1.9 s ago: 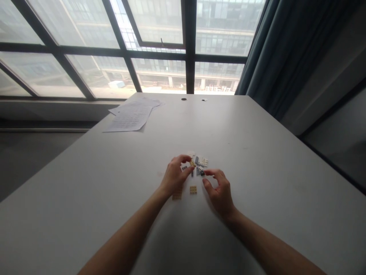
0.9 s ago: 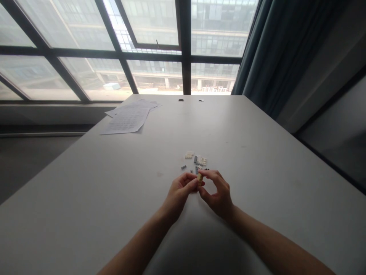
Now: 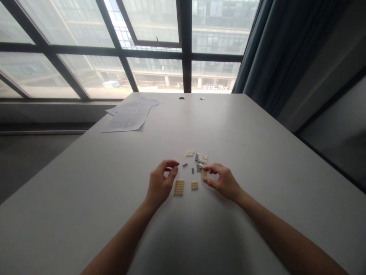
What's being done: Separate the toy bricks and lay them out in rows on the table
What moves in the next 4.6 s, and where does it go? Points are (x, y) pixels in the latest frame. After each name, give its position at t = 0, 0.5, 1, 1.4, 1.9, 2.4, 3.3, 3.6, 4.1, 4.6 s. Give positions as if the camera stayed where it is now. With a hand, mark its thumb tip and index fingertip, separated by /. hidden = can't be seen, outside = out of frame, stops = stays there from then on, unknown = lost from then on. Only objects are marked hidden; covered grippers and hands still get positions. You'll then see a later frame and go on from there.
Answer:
narrow tan plate: (204, 175) (205, 184) (205, 184) (205, 184) (206, 184) (205, 183) hidden hidden hidden hidden
gray four-stud brick: (197, 157) (197, 157) (197, 157) (197, 157) (197, 157) (197, 157) (206, 179) (208, 181) stops
left hand: (177, 168)/(178, 166) (180, 188)/(182, 175) (180, 197)/(184, 179) (181, 195)/(185, 181) (182, 196)/(185, 182) (195, 163)/(200, 155) (206, 182)/(205, 175) (206, 180)/(205, 179) (205, 178)/(208, 185) (210, 184)/(211, 190)
right hand: (206, 180)/(203, 171) (207, 189)/(204, 181) (207, 189)/(203, 178) (207, 189)/(204, 178) (207, 189)/(204, 179) (207, 185)/(205, 175) (212, 186)/(208, 179) (212, 186)/(208, 180) (207, 192)/(206, 181) (209, 192)/(207, 180)

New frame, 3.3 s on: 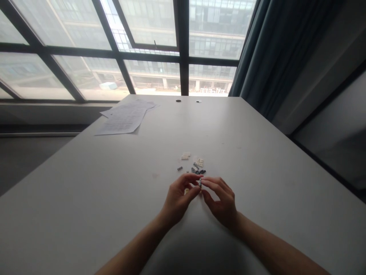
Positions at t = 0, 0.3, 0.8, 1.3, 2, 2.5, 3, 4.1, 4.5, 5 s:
gray four-stud brick: (200, 183) (202, 186) (200, 191) (202, 189) stops
left hand: (200, 187)/(199, 179) (200, 185)/(200, 183) (199, 182)/(202, 189) (204, 188)/(205, 195) (198, 196)/(202, 193) (199, 197)/(204, 193) (199, 197)/(204, 193) (199, 197)/(204, 193) (197, 196)/(202, 191) (179, 170)/(179, 167)
right hand: (206, 191)/(202, 184) (206, 190)/(202, 185) (201, 196)/(199, 185) (203, 196)/(201, 184) (207, 194)/(202, 184) (207, 192)/(205, 184) (205, 192)/(208, 187) (207, 194)/(200, 185) (207, 194)/(201, 182) (208, 188)/(203, 178)

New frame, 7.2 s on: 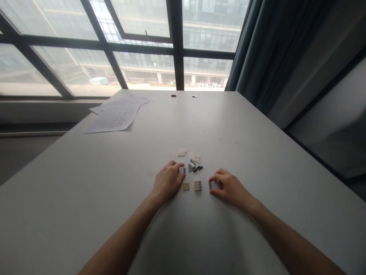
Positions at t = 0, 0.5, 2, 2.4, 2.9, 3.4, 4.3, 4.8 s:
short gray brick: (184, 170) (186, 174) (190, 178) (190, 178) (190, 178) (190, 178) (210, 183) (213, 184)
left hand: (183, 173)/(185, 166) (183, 171)/(185, 170) (187, 189)/(186, 186) (189, 189)/(188, 186) (187, 188)/(188, 187) (187, 177)/(192, 178) (211, 182)/(211, 186) (212, 183)/(211, 193)

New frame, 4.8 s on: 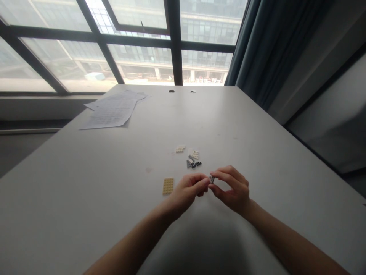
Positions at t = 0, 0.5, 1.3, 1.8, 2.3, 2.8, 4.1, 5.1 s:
gray wedge plate: (189, 163) (189, 163) (189, 163) (189, 163) (189, 163) hidden (190, 196) (195, 197)
left hand: (210, 180)/(209, 189) (207, 180)/(205, 186) (206, 184)/(206, 183) (210, 192)/(209, 184) (210, 192)/(208, 184) (200, 179)/(199, 175) (189, 202)/(191, 191) (190, 199)/(189, 203)
right hand: (212, 184)/(212, 175) (214, 179)/(208, 174) (207, 184)/(208, 179) (215, 183)/(211, 178) (213, 184)/(211, 180) (211, 183)/(210, 174) (201, 193)/(200, 187) (198, 202)/(195, 195)

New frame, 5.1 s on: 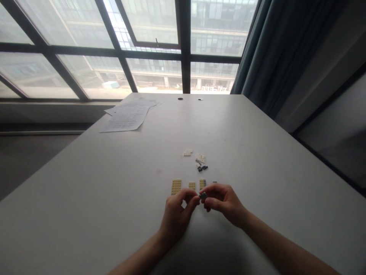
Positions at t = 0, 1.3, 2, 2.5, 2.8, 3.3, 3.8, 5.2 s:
gray wedge plate: (203, 196) (226, 167) (224, 168) (224, 167) (224, 167) (224, 168) (217, 182) (210, 203)
white plate: hidden (206, 156) (206, 156) (206, 156) (206, 156) hidden hidden (206, 202)
left hand: (198, 198)/(197, 202) (204, 160)/(201, 161) (204, 158)/(204, 160) (201, 156)/(204, 154) (205, 155)/(204, 159) (212, 180)/(218, 173) (203, 206)/(206, 207) (199, 205)/(201, 206)
right hand: (206, 201)/(202, 195) (227, 167)/(227, 163) (226, 168)/(226, 164) (226, 167)/(226, 164) (225, 168)/(225, 164) (225, 168)/(225, 164) (219, 182)/(218, 179) (209, 209)/(206, 198)

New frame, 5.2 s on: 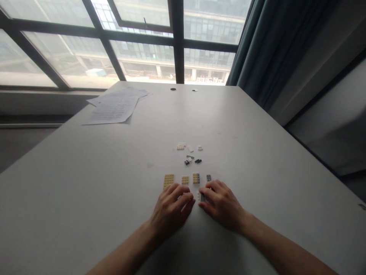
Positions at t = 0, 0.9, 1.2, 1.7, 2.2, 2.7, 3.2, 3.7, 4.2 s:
gray wedge plate: (203, 197) (210, 191) (210, 191) (210, 191) (210, 190) (210, 191) (210, 191) hidden hidden
white plate: (199, 196) (206, 190) (206, 189) (206, 190) (206, 189) (206, 190) (206, 190) hidden hidden
long thin gray plate: (190, 157) (190, 157) (190, 157) (190, 157) (190, 157) (190, 157) (189, 156) (213, 183) (214, 187)
left hand: (191, 200)/(193, 201) (202, 220)/(207, 196) (204, 221)/(208, 196) (203, 220)/(208, 196) (202, 217)/(207, 196) (181, 164)/(187, 161) (186, 155)/(185, 159) (214, 187)/(214, 190) (215, 190)/(217, 195)
right hand: (201, 203)/(199, 192) (213, 195)/(210, 185) (213, 195)/(210, 187) (213, 195)/(210, 187) (213, 195)/(210, 185) (214, 190)/(211, 185) (215, 189)/(212, 184) (217, 191)/(219, 176) (215, 194)/(215, 181)

